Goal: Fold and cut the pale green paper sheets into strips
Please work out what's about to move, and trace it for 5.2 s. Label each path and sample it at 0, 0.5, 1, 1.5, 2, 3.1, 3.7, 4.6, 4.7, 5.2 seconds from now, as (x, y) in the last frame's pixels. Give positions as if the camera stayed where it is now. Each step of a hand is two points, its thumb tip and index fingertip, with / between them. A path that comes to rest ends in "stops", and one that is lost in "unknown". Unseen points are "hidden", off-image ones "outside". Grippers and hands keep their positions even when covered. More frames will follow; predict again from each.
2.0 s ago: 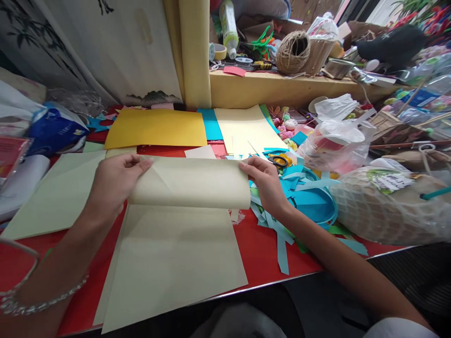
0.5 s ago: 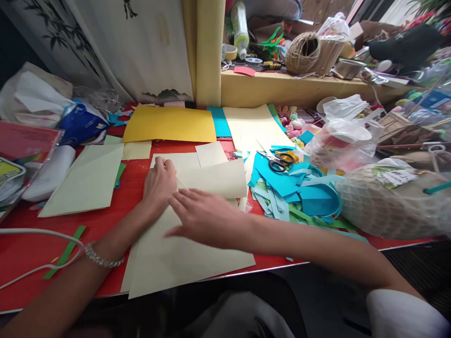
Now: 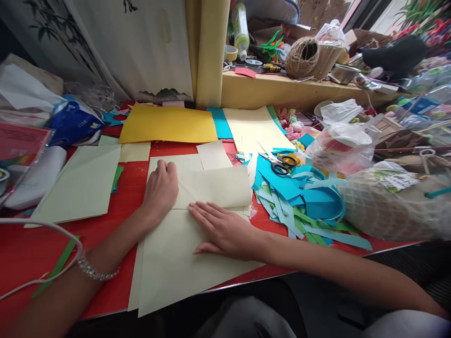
folded pale green paper sheet: (208, 188) (210, 189) (206, 187) (208, 188) (207, 189) (207, 203) (200, 190) (199, 222) (199, 222) (209, 207)
left hand: (174, 172)/(173, 174) (175, 173)/(174, 177) (175, 171)/(169, 164) (215, 229)/(223, 209) (163, 222)/(173, 210) (186, 176)/(182, 169) (179, 155)/(174, 155) (182, 165)/(181, 168) (183, 164)/(183, 167) (184, 161)/(181, 168)
right hand: (193, 257)/(189, 209) (250, 238)/(237, 210) (256, 229)/(244, 211) (253, 230)/(244, 210) (255, 226)/(243, 212) (267, 230)/(257, 226) (273, 224)/(264, 222) (187, 170)/(199, 184) (179, 173)/(200, 181) (202, 157)/(208, 169)

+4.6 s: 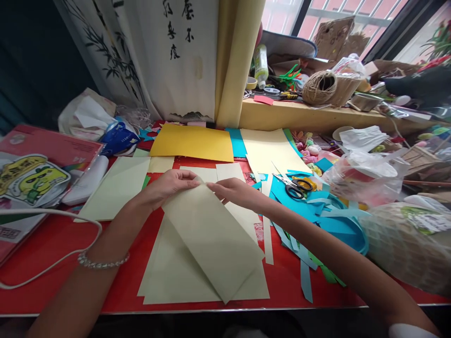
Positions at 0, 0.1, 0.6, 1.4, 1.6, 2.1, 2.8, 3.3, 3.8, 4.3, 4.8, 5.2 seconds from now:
folded pale green paper sheet: (213, 237) (213, 237) (223, 223) (219, 216) (215, 221) (213, 223) (214, 224) (215, 205) (229, 221) stops
small pale green paper rectangle: (230, 173) (230, 173) (230, 173) (230, 173) (239, 189) (240, 174) (218, 215) (218, 200) (231, 218) (231, 223) stops
left hand: (202, 182)/(201, 184) (204, 181)/(202, 183) (204, 177)/(201, 183) (198, 172)/(195, 175) (198, 181)/(194, 183) (193, 182)/(190, 184) (193, 178)/(192, 182) (191, 165)/(191, 162) (211, 177)/(208, 180) (213, 179)/(211, 166) stops
right hand: (207, 187)/(215, 201) (200, 189)/(216, 198) (221, 176)/(225, 187) (218, 153)/(221, 154) (232, 172)/(245, 172) (243, 146)/(242, 151) (210, 183)/(216, 187) (223, 184)/(219, 187) (241, 204)/(234, 193) (244, 199)/(234, 196) (248, 195)/(247, 209) (243, 202)/(237, 198)

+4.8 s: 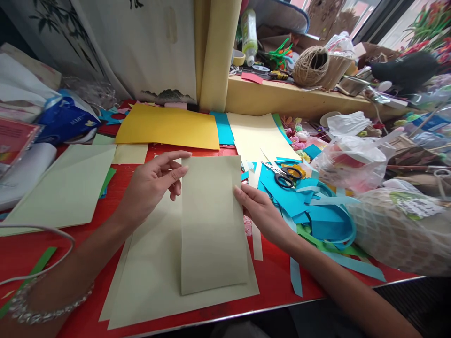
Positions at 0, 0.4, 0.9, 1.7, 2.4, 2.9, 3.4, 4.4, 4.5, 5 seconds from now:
folded pale green paper sheet: (213, 223) (211, 222) (211, 208) (210, 175) (199, 165) (194, 161) (184, 149) (158, 116) stops
small pale green paper rectangle: (213, 223) (210, 222) (208, 209) (209, 176) (199, 165) (193, 162) (184, 149) (155, 116) stops
black-handled scissors: (280, 177) (280, 177) (280, 177) (280, 177) (280, 177) (285, 173) (308, 139) (244, 209) stops
left hand: (188, 168)/(191, 155) (188, 168)/(190, 155) (180, 160)/(176, 144) (199, 179)/(197, 182) (201, 185)/(200, 182) (197, 181)/(195, 177) (188, 171)/(186, 169) (176, 156)/(171, 156) stops
right hand: (234, 187)/(233, 204) (228, 197)/(221, 191) (226, 199)/(218, 188) (233, 193)/(224, 180) (279, 167)/(279, 159) (293, 174)/(289, 167) (295, 154)/(291, 139) (228, 219)/(221, 210) (229, 217)/(221, 207) (229, 213)/(221, 205)

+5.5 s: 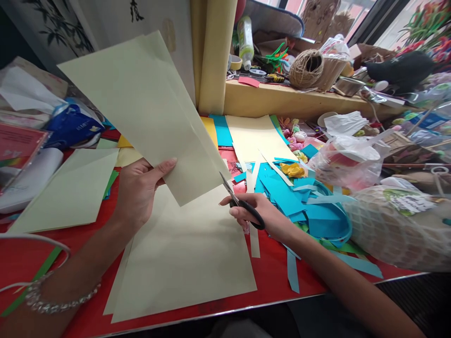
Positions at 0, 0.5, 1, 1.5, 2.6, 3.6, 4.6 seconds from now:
folded pale green paper sheet: (156, 117) (156, 118) (164, 127) (172, 135) (184, 144) (191, 155) (198, 164)
small pale green paper rectangle: (154, 118) (153, 119) (161, 128) (169, 136) (181, 145) (189, 156) (195, 165)
left hand: (177, 160)/(172, 158) (177, 160)/(171, 159) (179, 163)/(171, 169) (183, 167)/(177, 173) (192, 173)/(189, 171) (193, 175)/(193, 177) (197, 182)/(198, 180)
right hand: (225, 210)/(221, 209) (224, 214)/(226, 214) (222, 213)/(225, 216) (221, 212)/(228, 220) (221, 207)/(236, 223) (223, 205)/(237, 224) (223, 202)/(239, 220)

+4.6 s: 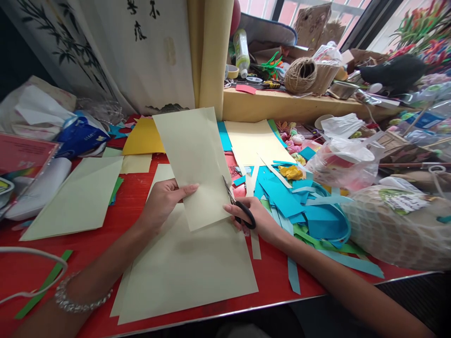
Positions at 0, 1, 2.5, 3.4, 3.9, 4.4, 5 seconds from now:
folded pale green paper sheet: (198, 169) (201, 173) (207, 180) (212, 187) (213, 190) (214, 192) (217, 194)
small pale green paper rectangle: (196, 170) (199, 174) (204, 180) (210, 187) (211, 190) (213, 192) (215, 194)
left hand: (198, 186)/(199, 184) (201, 189)/(201, 185) (206, 194)/(207, 191) (206, 201)/(209, 198) (210, 203)/(213, 201) (212, 204)/(215, 200) (214, 205)/(218, 203)
right hand: (223, 205)/(239, 222) (224, 204)/(237, 221) (222, 205)/(229, 216) (224, 204)/(235, 217) (225, 204)/(231, 215) (226, 202)/(229, 212) (229, 198)/(232, 208)

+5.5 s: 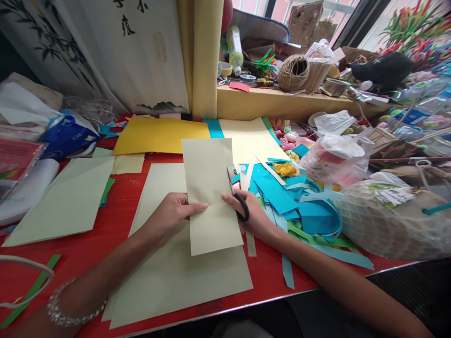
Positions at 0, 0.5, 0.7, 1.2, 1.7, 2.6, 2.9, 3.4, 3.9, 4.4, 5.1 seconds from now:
folded pale green paper sheet: (211, 195) (214, 199) (214, 200) (216, 203) (218, 204) (220, 208) (221, 209) (222, 213) (226, 218) (215, 200) (214, 194)
small pale green paper rectangle: (210, 195) (213, 199) (213, 200) (215, 203) (217, 204) (219, 208) (219, 209) (222, 213) (225, 218) (215, 200) (214, 194)
black-handled scissors: (235, 197) (238, 195) (238, 194) (240, 193) (240, 192) (243, 190) (244, 188) (245, 187) (248, 186) (265, 173) (268, 178)
left hand: (210, 206)/(212, 207) (214, 209)/(215, 209) (213, 210)/(214, 213) (214, 213)/(214, 215) (218, 212)/(215, 216) (220, 216)/(214, 225) (220, 217)/(214, 227) (222, 220)/(217, 229) (225, 224)/(217, 236) (216, 209)/(215, 211) (213, 207)/(214, 204)
right hand: (223, 195)/(229, 206) (226, 191)/(229, 205) (227, 192)/(227, 205) (226, 191)/(234, 206) (227, 189)/(229, 203) (230, 185)/(229, 199) (232, 185)/(231, 199) (233, 183)/(233, 197) (237, 181)/(234, 195) (258, 164)/(249, 172) (235, 182)/(222, 183)

